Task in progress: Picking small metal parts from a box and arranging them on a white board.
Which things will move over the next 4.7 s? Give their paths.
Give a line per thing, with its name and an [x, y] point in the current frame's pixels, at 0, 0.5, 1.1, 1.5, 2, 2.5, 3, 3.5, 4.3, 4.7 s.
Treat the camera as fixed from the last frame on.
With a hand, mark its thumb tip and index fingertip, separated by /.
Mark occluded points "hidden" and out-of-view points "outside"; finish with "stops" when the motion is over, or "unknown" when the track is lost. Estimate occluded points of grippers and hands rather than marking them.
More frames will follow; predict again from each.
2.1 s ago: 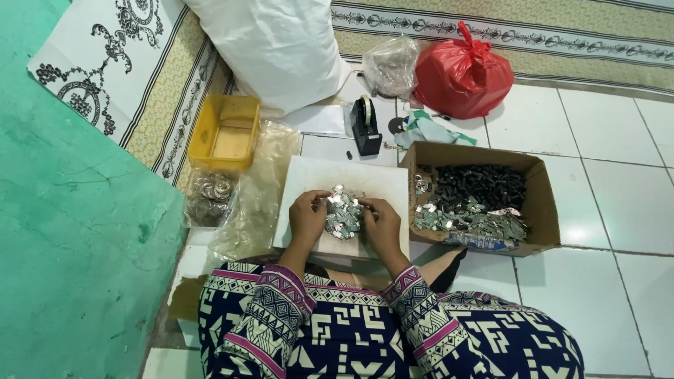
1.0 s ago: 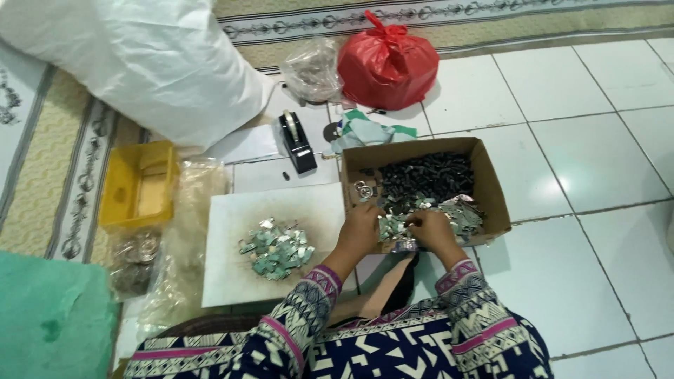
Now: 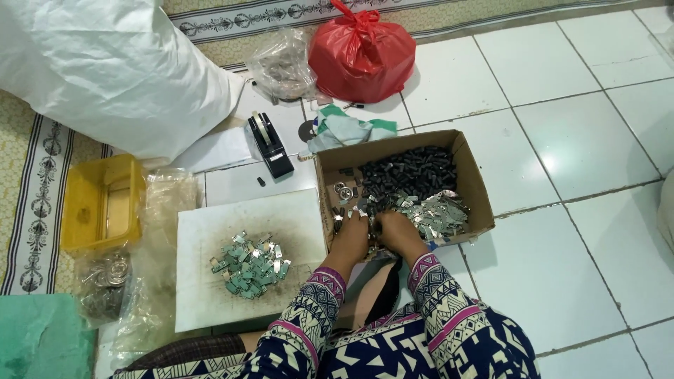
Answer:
handful of small silver metal parts: [373, 230] [375, 230] [374, 231] [380, 235] [374, 230] [289, 264] [271, 256] [255, 253] hidden hidden
left hand: [359, 234]/[361, 222] [364, 241]/[364, 225] [364, 233]/[365, 224] [367, 224]/[373, 213] [369, 219]/[365, 213] [281, 266]/[278, 260] [267, 261]/[267, 257] [240, 250]/[239, 239] [348, 253]/[351, 249] [360, 240]/[361, 228]
right hand: [379, 241]/[375, 224] [380, 243]/[378, 226] [382, 235]/[379, 228] [381, 224]/[378, 219] [378, 214]/[380, 207] [293, 256]/[294, 250] [279, 257]/[279, 244] [279, 255]/[257, 242] [407, 226]/[401, 217] [383, 249]/[376, 228]

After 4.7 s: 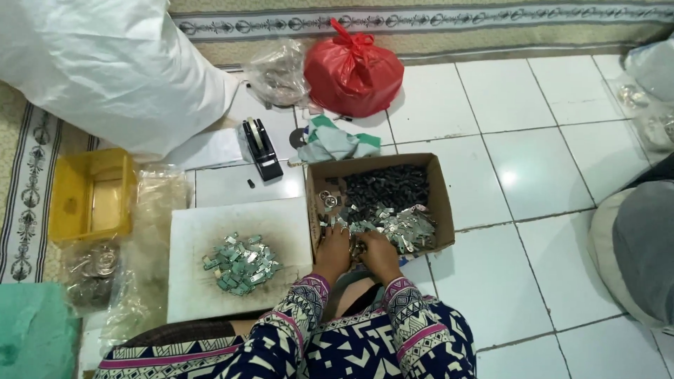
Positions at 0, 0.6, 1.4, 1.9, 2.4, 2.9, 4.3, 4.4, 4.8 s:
handful of small silver metal parts: [356, 246] [357, 258] [357, 252] [359, 253] [318, 256] [249, 267] hidden hidden hidden
left hand: [341, 247]/[344, 236] [345, 255]/[347, 257] [355, 245]/[352, 240] [357, 242]/[354, 236] [314, 254]/[309, 246] [240, 266]/[238, 257] [342, 249]/[345, 242] [339, 249]/[342, 232] [340, 243]/[341, 236]
right hand: [362, 257]/[357, 236] [357, 259]/[361, 254] [363, 246]/[361, 235] [362, 242]/[366, 229] [321, 251]/[324, 237] [252, 260]/[249, 247] [363, 247]/[360, 239] [361, 250]/[358, 239] [357, 250]/[357, 240]

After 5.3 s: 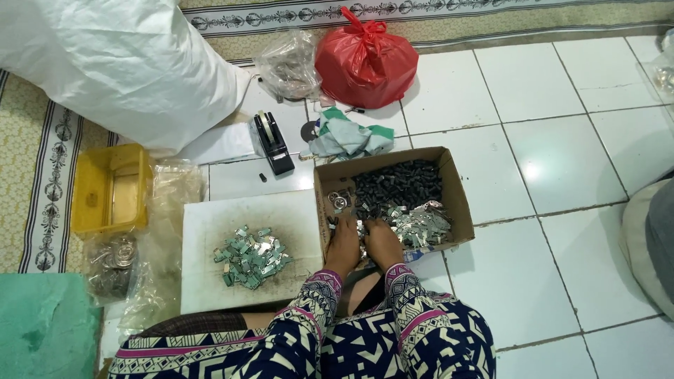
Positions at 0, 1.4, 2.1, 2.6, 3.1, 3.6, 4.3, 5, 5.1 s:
handful of small silver metal parts: [362, 238] [364, 236] [355, 226] [266, 239] [238, 245] hidden hidden hidden hidden
left hand: [350, 241]/[352, 220] [357, 225]/[359, 221] [349, 222]/[343, 212] [263, 236]/[256, 226] [207, 247]/[206, 234] [255, 237]/[257, 228] [346, 242]/[352, 226] stops
right hand: [367, 239]/[365, 224] [363, 230]/[361, 219] [358, 225]/[361, 214] [272, 240]/[274, 228] [259, 237]/[251, 229] [352, 223]/[346, 213] [371, 242]/[365, 234] stops

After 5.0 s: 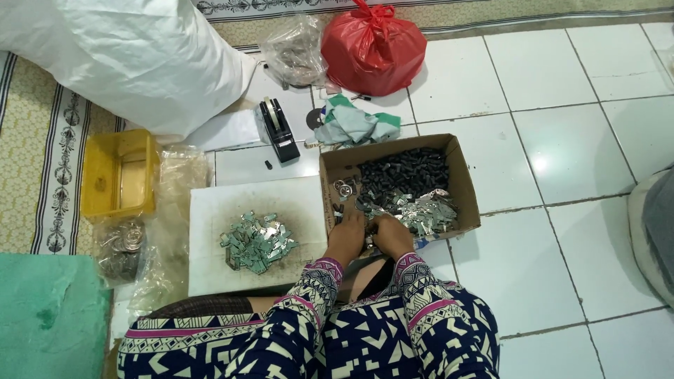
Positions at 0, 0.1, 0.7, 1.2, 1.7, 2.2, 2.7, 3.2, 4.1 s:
handful of small silver metal parts: [370, 233] [369, 234] [369, 232] [369, 232] [368, 227] [344, 233] [269, 241] [249, 240] hidden
left hand: [356, 230]/[358, 215] [355, 231]/[357, 213] [358, 232]/[360, 219] [358, 231]/[359, 225] [362, 225]/[363, 221] [339, 233]/[340, 225] [263, 240]/[262, 229] [226, 243]/[225, 230] [356, 232]/[362, 225]
right hand: [376, 237]/[372, 227] [375, 235]/[372, 225] [371, 235]/[371, 231] [376, 232]/[372, 229] [370, 224]/[368, 213] [347, 231]/[350, 220] [270, 243]/[271, 233] [269, 236]/[260, 222] [391, 226]/[388, 219]

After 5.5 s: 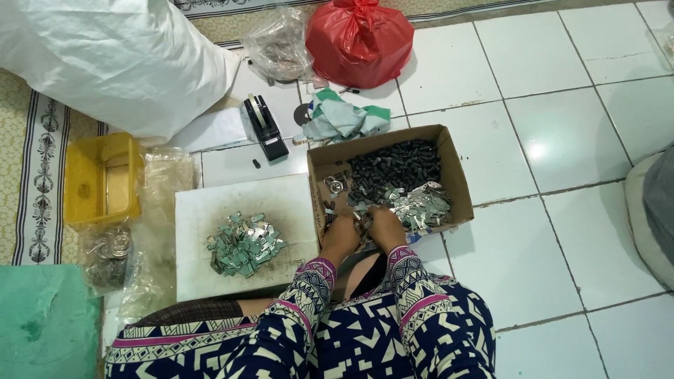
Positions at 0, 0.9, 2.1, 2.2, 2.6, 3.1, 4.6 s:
handful of small silver metal parts: [362, 223] [364, 224] [365, 219] [366, 218] [364, 217] [351, 220] [236, 232]
left hand: [352, 228]/[352, 226] [359, 228]/[359, 223] [360, 215]/[360, 205] [361, 211]/[358, 200] [359, 212]/[355, 202] [344, 210]/[339, 199] [223, 239]/[219, 227]
right hand: [373, 229]/[369, 214] [373, 227]/[370, 225] [366, 218]/[366, 210] [365, 214]/[367, 206] [364, 211]/[369, 200] [353, 209]/[363, 201] [258, 225]/[242, 214]

